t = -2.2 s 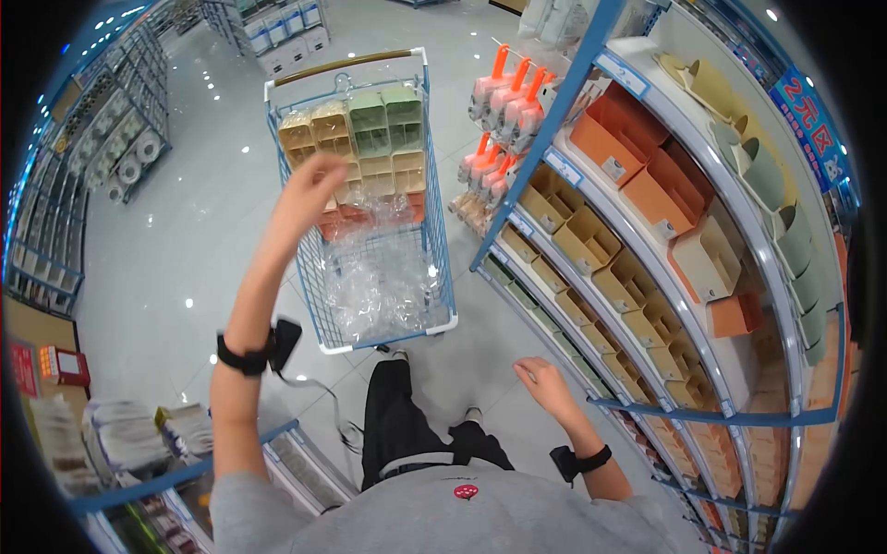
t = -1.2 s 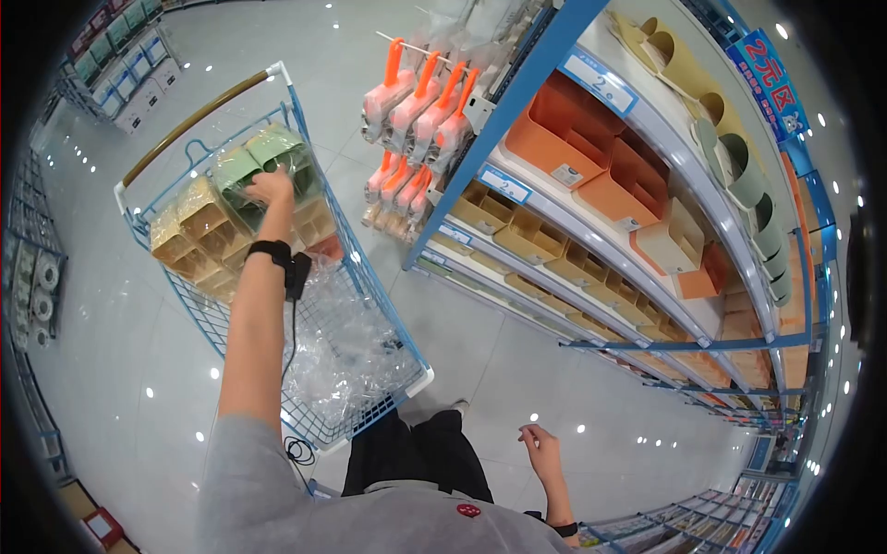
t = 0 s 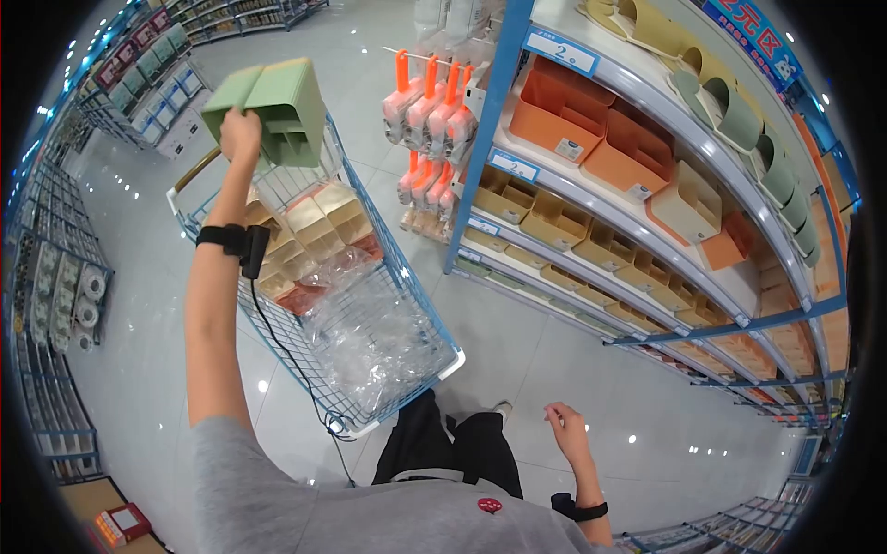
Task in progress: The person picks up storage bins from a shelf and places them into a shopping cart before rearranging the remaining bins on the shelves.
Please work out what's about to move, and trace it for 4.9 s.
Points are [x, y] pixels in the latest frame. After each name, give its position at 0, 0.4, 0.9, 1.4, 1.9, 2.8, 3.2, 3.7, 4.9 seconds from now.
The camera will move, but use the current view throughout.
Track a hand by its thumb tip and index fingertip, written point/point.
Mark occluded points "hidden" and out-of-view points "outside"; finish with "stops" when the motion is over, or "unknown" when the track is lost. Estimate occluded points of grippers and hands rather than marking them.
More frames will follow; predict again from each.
green divided storage bin: [236, 108] [335, 196] [553, 339] [506, 321] [469, 321] [470, 309] [478, 282] [477, 268] [486, 259]
green divided storage bin: [288, 114] [433, 256] [581, 363] [524, 333] [513, 287] hidden hidden hidden [514, 267]
left hand: [249, 113]/[243, 118] [379, 238]/[367, 236] [565, 361]/[564, 358] [513, 331]/[511, 329] [475, 337]/[479, 331] [477, 324]/[481, 318] [488, 292]/[491, 286] [484, 276]/[490, 269] [498, 271]/[502, 265]
right hand: [549, 411]/[549, 410] [569, 389]/[568, 387] [584, 388]/[585, 365] [536, 338]/[531, 331] [519, 301]/[515, 298] [523, 259]/[519, 255] [523, 261]/[520, 256] [523, 264]/[522, 258] [539, 293]/[542, 290]

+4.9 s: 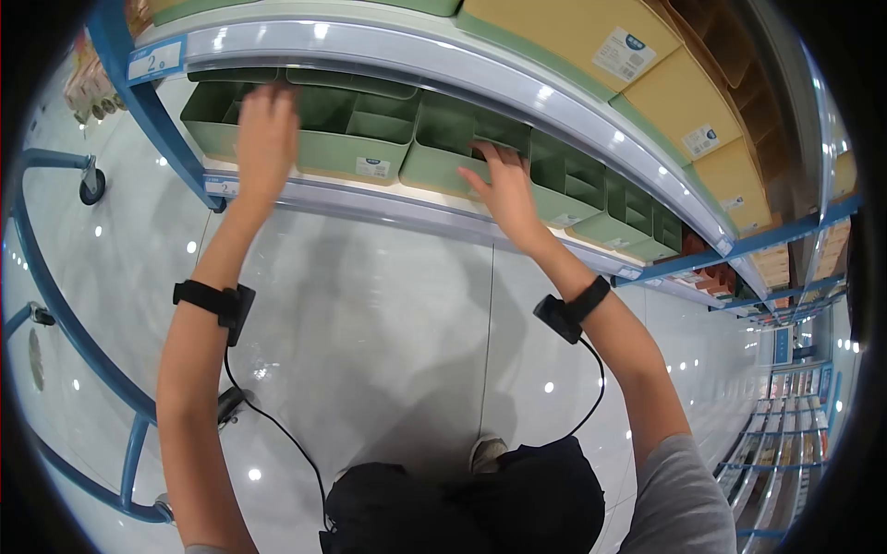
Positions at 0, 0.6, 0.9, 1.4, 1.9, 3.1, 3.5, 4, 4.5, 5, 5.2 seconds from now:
green divided storage bin: [233, 76] [233, 75] [233, 75] [233, 75] [233, 75] [233, 75] [233, 75] [233, 75] [233, 75] [246, 77] [252, 74]
green divided storage bin: [353, 134] [353, 134] [353, 134] [353, 134] [339, 131] [340, 134] [327, 129] [337, 128] [343, 125] stops
left hand: [293, 112]/[297, 81] [383, 103]/[388, 85] [377, 105]/[382, 82] [374, 101]/[375, 80] [353, 160]/[345, 153] [332, 173]/[344, 161] [307, 193]/[331, 173] [327, 166]/[342, 153] [339, 153]/[352, 136] [239, 70]/[227, 54] [241, 43]/[238, 27]
right hand: [465, 163]/[473, 148] [459, 180]/[466, 174] [467, 179]/[469, 169] [475, 181]/[475, 164] [372, 76]/[375, 59] [464, 213]/[458, 201] [475, 227]/[470, 216] [476, 244]/[471, 234] [476, 248]/[472, 240] [424, 155]/[418, 145] [416, 169]/[410, 159]

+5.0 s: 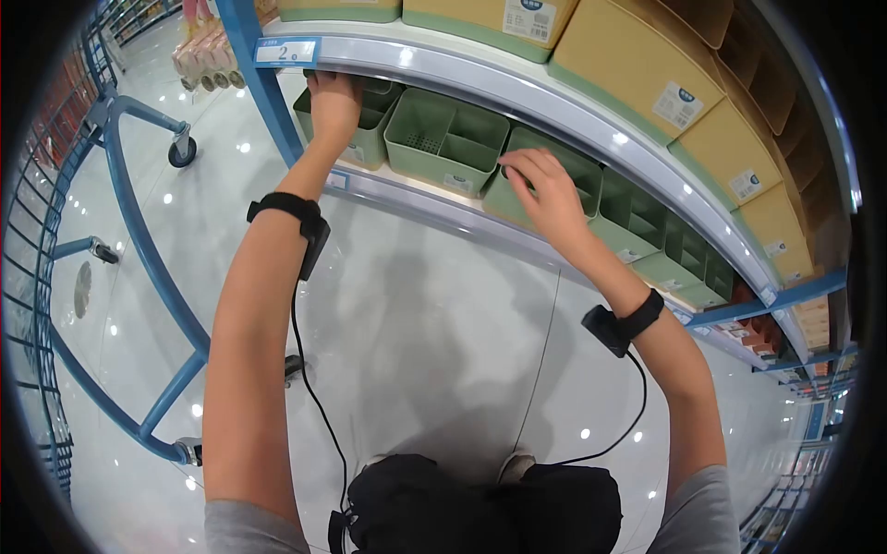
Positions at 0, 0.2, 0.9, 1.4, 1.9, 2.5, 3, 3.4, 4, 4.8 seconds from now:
left hand: [355, 77]/[345, 61] [356, 54]/[353, 38] [369, 50]/[369, 36] [353, 72]/[353, 59] [397, 155]/[408, 140] [522, 206]/[537, 206] [590, 251]/[612, 239] [606, 262]/[634, 243] [609, 260]/[631, 245] [639, 262]/[653, 255]
right hand: [515, 176]/[511, 167] [507, 187]/[503, 178] [539, 249]/[535, 241] [539, 258]/[534, 248] [610, 235]/[611, 224] [651, 163]/[656, 158] [660, 183]/[670, 173] [692, 208]/[698, 195] [709, 234]/[716, 223] [727, 246]/[731, 236]

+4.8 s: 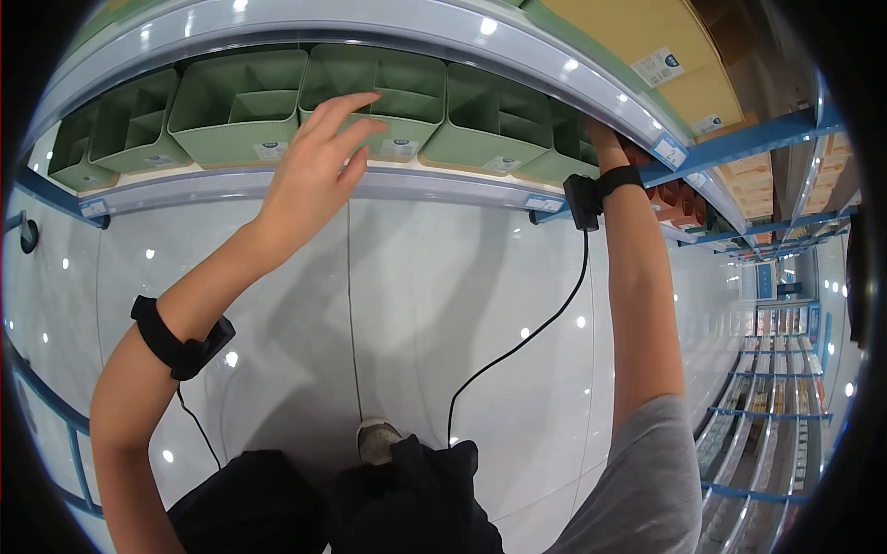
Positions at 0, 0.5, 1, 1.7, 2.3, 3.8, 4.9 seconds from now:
green divided storage bin: [374, 102] [374, 102] [374, 102] [372, 101] [359, 221] [377, 117] [377, 117]
left hand: [359, 151]/[381, 130] [334, 170]/[353, 154] [328, 189]/[344, 175] [267, 217]/[277, 201] [221, 201]/[229, 185] outside unknown
right hand: [590, 100]/[596, 87] [578, 124]/[588, 116] [584, 142]/[581, 136] [373, 95]/[380, 92] [378, 202]/[409, 224] unknown

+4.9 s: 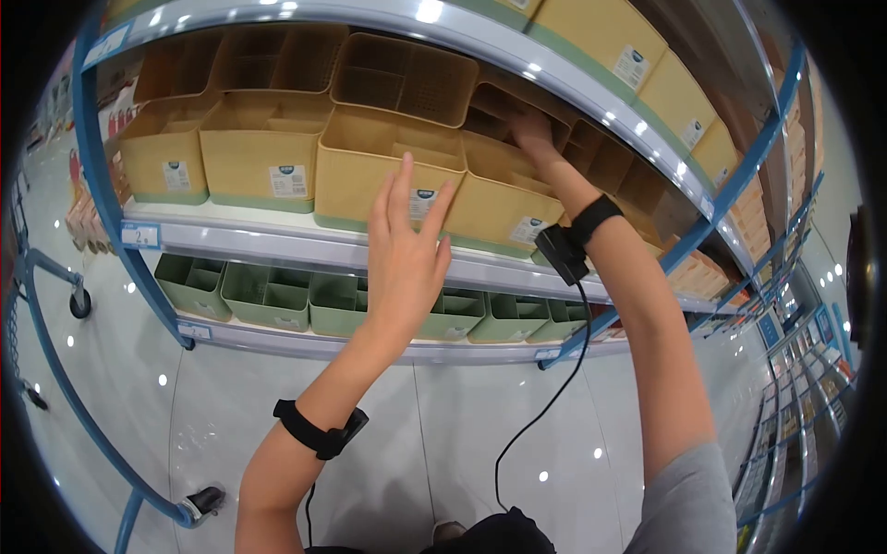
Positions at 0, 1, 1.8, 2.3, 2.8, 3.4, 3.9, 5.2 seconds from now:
left hand: [440, 238]/[457, 187] [408, 226]/[429, 170] [360, 185]/[358, 139] [344, 167]/[321, 160] [341, 166]/[324, 155] [347, 169]/[325, 145] [338, 175]/[324, 144] [254, 144]/[246, 139]
right hand: [502, 105]/[510, 111] [410, 54]/[419, 63] [409, 66]/[411, 72] [408, 59]/[415, 49] [408, 55]/[408, 54] [402, 67]/[409, 58] [391, 73]/[412, 68] [290, 54]/[294, 57]

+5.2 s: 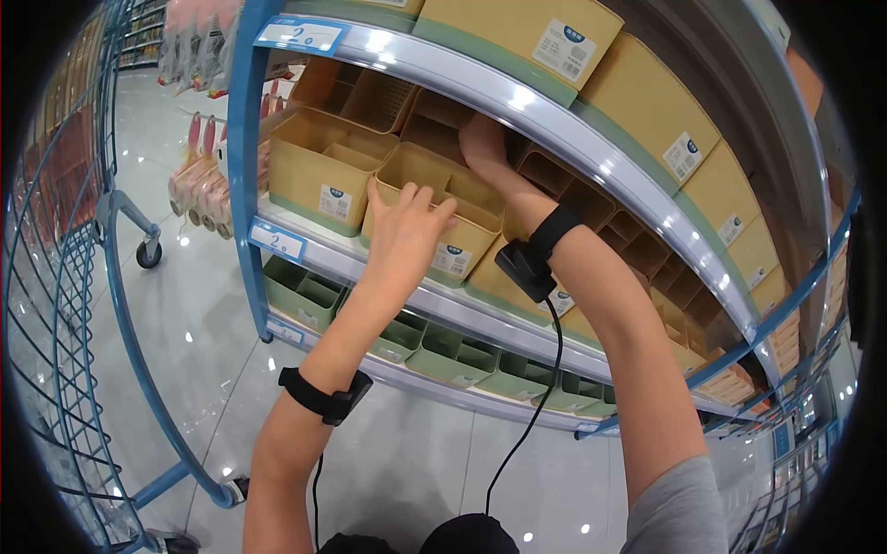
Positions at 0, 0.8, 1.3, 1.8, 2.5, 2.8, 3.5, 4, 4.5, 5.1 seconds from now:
yellow divided storage bin: [453, 133] [472, 143] [472, 143] [472, 143] [472, 143] [472, 143] [472, 143] hidden hidden hidden
left hand: [452, 218]/[443, 209] [370, 178]/[353, 148] [342, 188]/[331, 156] [339, 188]/[326, 156] [395, 225]/[400, 198] [524, 277]/[537, 256] [626, 333]/[635, 322] [606, 351]/[616, 339] [625, 351]/[636, 339] [666, 356]/[686, 339]
right hand: [464, 117]/[463, 119] [358, 90]/[365, 74] [358, 62]/[358, 67] [348, 95]/[359, 87] [571, 257]/[575, 255] [677, 282]/[684, 273] [701, 289]/[709, 281] [698, 294]/[706, 286] [696, 298]/[704, 291] [693, 355]/[694, 352]

